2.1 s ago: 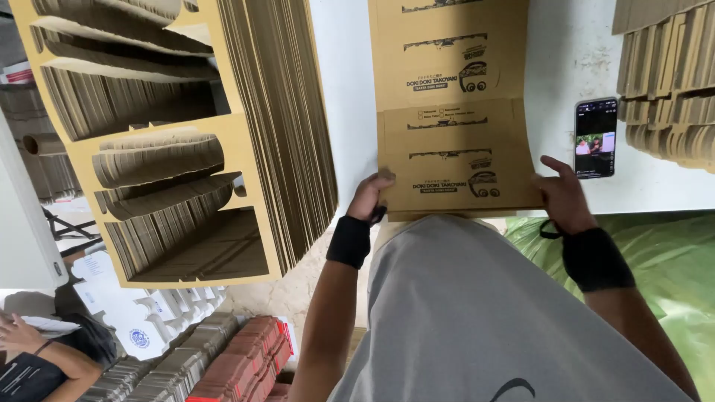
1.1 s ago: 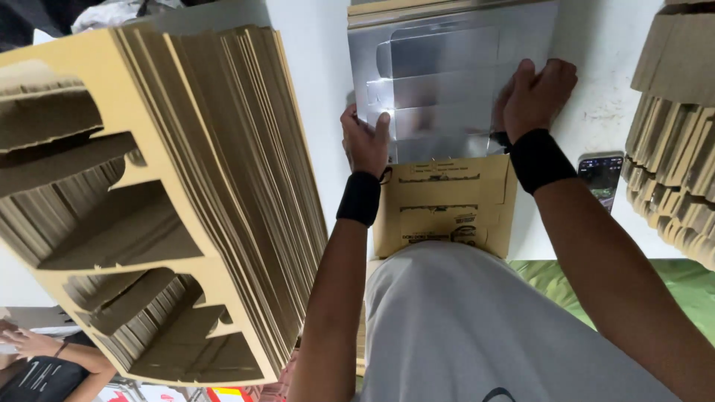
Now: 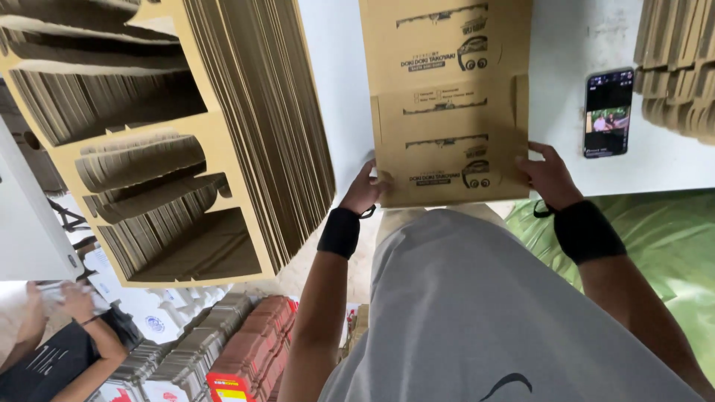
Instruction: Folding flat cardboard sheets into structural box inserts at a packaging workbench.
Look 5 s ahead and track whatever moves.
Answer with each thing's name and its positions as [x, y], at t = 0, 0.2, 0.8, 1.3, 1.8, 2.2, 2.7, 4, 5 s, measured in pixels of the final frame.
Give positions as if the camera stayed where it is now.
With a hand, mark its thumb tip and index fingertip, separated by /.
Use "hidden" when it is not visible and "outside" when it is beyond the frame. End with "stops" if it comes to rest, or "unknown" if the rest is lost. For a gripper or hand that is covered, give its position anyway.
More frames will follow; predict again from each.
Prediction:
bundle of printed brown die-cut cardboard sheets: [449, 80] [449, 84] [448, 81] [446, 79] [447, 79] [442, 78] [441, 72] [447, 70] [431, 68]
left hand: [394, 181]/[385, 160] [394, 183]/[384, 175] [394, 179]/[382, 175] [391, 180]/[379, 175] [391, 180]/[379, 176] [391, 168]/[377, 154] [382, 129]/[372, 136] [392, 104]/[376, 109] [382, 110]/[370, 114]
right hand: [510, 157]/[526, 145] [499, 160]/[507, 154] [401, 178]/[414, 190] [401, 180]/[414, 187] [398, 175]/[412, 184] [435, 146]/[439, 159] [407, 133]/[412, 143] [394, 114]/[408, 131] [397, 106]/[405, 113]

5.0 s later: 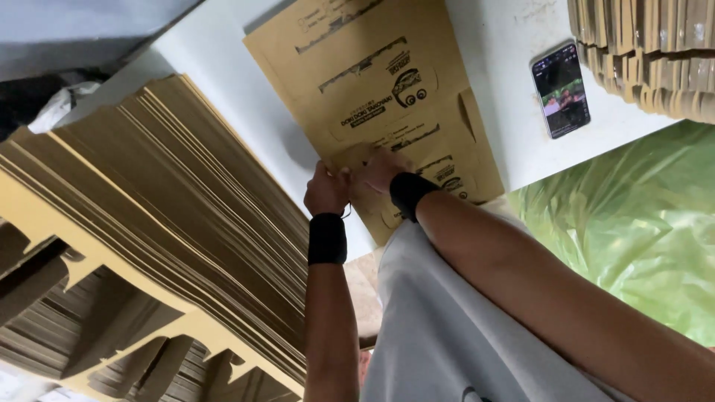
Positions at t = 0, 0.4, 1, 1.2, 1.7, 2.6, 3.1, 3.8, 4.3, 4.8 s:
bundle of printed brown die-cut cardboard sheets: [377, 117] [381, 116] [377, 115] [382, 118] [383, 119] [378, 115] [392, 120] [398, 119] [381, 126] [379, 126]
left hand: [345, 169]/[334, 175] [347, 173]/[337, 178] [342, 180]/[332, 183] [346, 179]/[333, 181] [356, 180]/[346, 185] [336, 171]/[316, 165] [365, 207]/[347, 191] [367, 208]/[355, 204] [392, 232]/[377, 228] [386, 234]/[374, 235]
right hand: [360, 176]/[371, 186] [368, 184]/[379, 191] [364, 175]/[376, 184] [365, 175]/[378, 182] [358, 171]/[376, 180] [368, 175]/[372, 183] [370, 171]/[383, 180] [376, 224]/[399, 224] [396, 229]/[411, 215] [398, 223]/[411, 219]

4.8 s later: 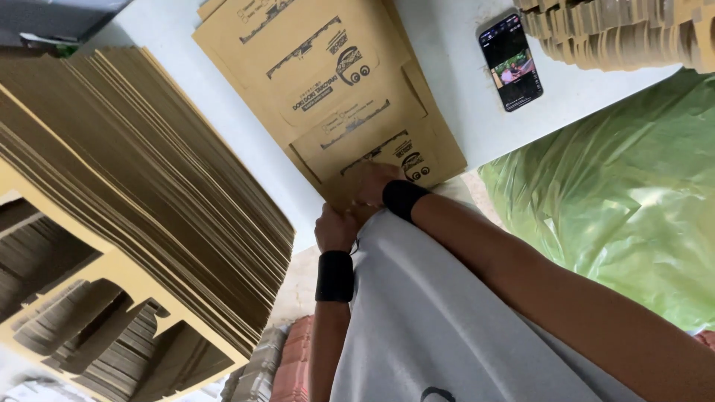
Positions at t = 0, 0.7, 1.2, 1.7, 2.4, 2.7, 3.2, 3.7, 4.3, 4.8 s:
bundle of printed brown die-cut cardboard sheets: [335, 98] [341, 91] [338, 113] [330, 125] [324, 125] [320, 125] [327, 121] [334, 123] [343, 117] [339, 116]
left hand: [348, 212]/[337, 213] [352, 211]/[346, 213] [346, 226]/[336, 230] [371, 211]/[376, 212] [374, 219]/[381, 224] [373, 221]/[382, 231] [333, 230]/[337, 235] [342, 226]/[346, 236] [344, 213]/[337, 222] [330, 225]/[323, 222]
right hand: [352, 192]/[367, 190] [359, 187]/[372, 189] [382, 169]/[402, 174] [385, 221]/[401, 215] [380, 218]/[390, 217] [379, 222]/[391, 220] [347, 223]/[371, 221] [346, 213]/[358, 214] [352, 222]/[358, 214] [356, 214]/[362, 204]

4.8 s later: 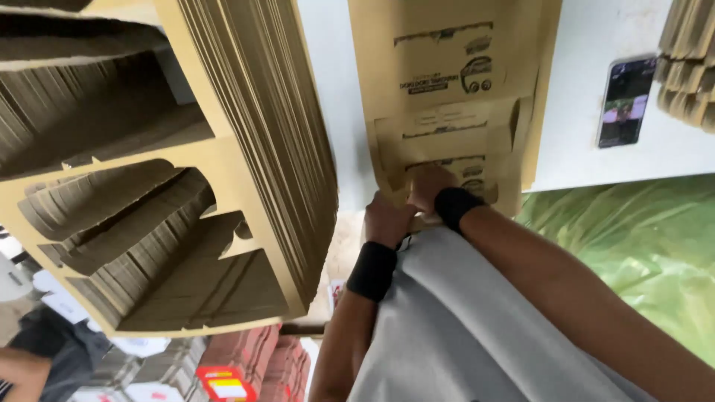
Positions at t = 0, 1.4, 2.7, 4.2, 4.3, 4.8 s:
left hand: [411, 207]/[393, 201] [407, 163]/[391, 172] [404, 184]/[393, 187] [414, 195]/[400, 190] [413, 190]/[399, 185] [404, 196]/[385, 183]
right hand: [412, 203]/[419, 196] [403, 180]/[418, 188] [410, 192]/[425, 201] [412, 197]/[417, 194] [410, 194]/[419, 184] [459, 171]/[457, 181]

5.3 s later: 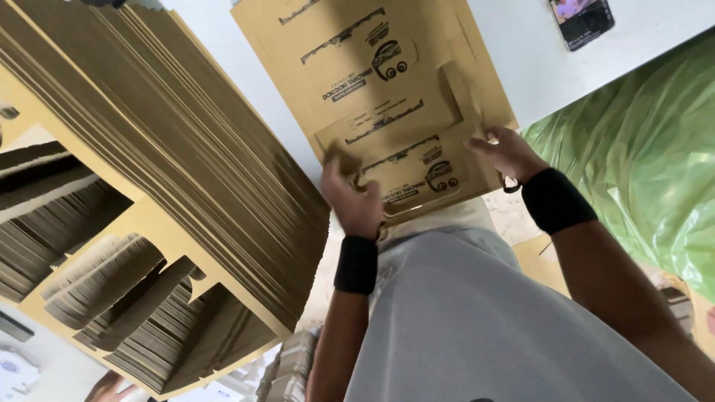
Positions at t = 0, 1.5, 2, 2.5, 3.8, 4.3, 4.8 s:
left hand: [370, 183]/[335, 154] [450, 159]/[413, 99] [449, 168]/[413, 107] [448, 170]/[418, 108] [451, 133]/[396, 91] [446, 143]/[397, 94] [442, 137]/[396, 94]
right hand: [465, 141]/[481, 139] [455, 147]/[461, 154] [433, 167]/[432, 172] [443, 150]/[451, 154] [439, 130]/[459, 140] [451, 124]/[461, 135] [454, 117]/[449, 146]

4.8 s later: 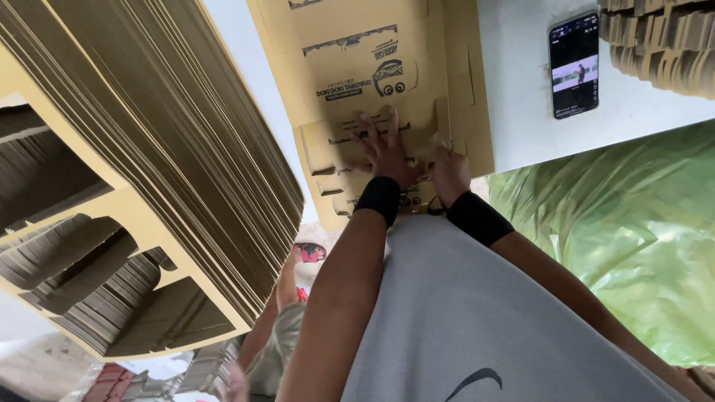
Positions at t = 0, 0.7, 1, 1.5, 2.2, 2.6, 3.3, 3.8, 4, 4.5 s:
bundle of printed brown die-cut cardboard sheets: [360, 107] [356, 102] [361, 103] [361, 103] [363, 102] [358, 102] [368, 94] [382, 89] [380, 76] [388, 74]
left hand: [423, 161]/[390, 111] [425, 167]/[391, 112] [411, 166]/[390, 106] [416, 119]/[361, 77] [417, 116]/[359, 73] [407, 112]/[353, 74] [397, 117]/[336, 83] [423, 104]/[342, 74] [429, 104]/[351, 72] [401, 99]/[352, 72]
right hand: [438, 144]/[427, 169] [444, 143]/[441, 157] [426, 82]/[443, 85] [436, 90]/[448, 97] [417, 81]/[438, 96] [406, 88]/[428, 111] [430, 83]/[436, 78] [445, 82]/[456, 62] [421, 102]/[426, 78] [443, 61]/[448, 54]

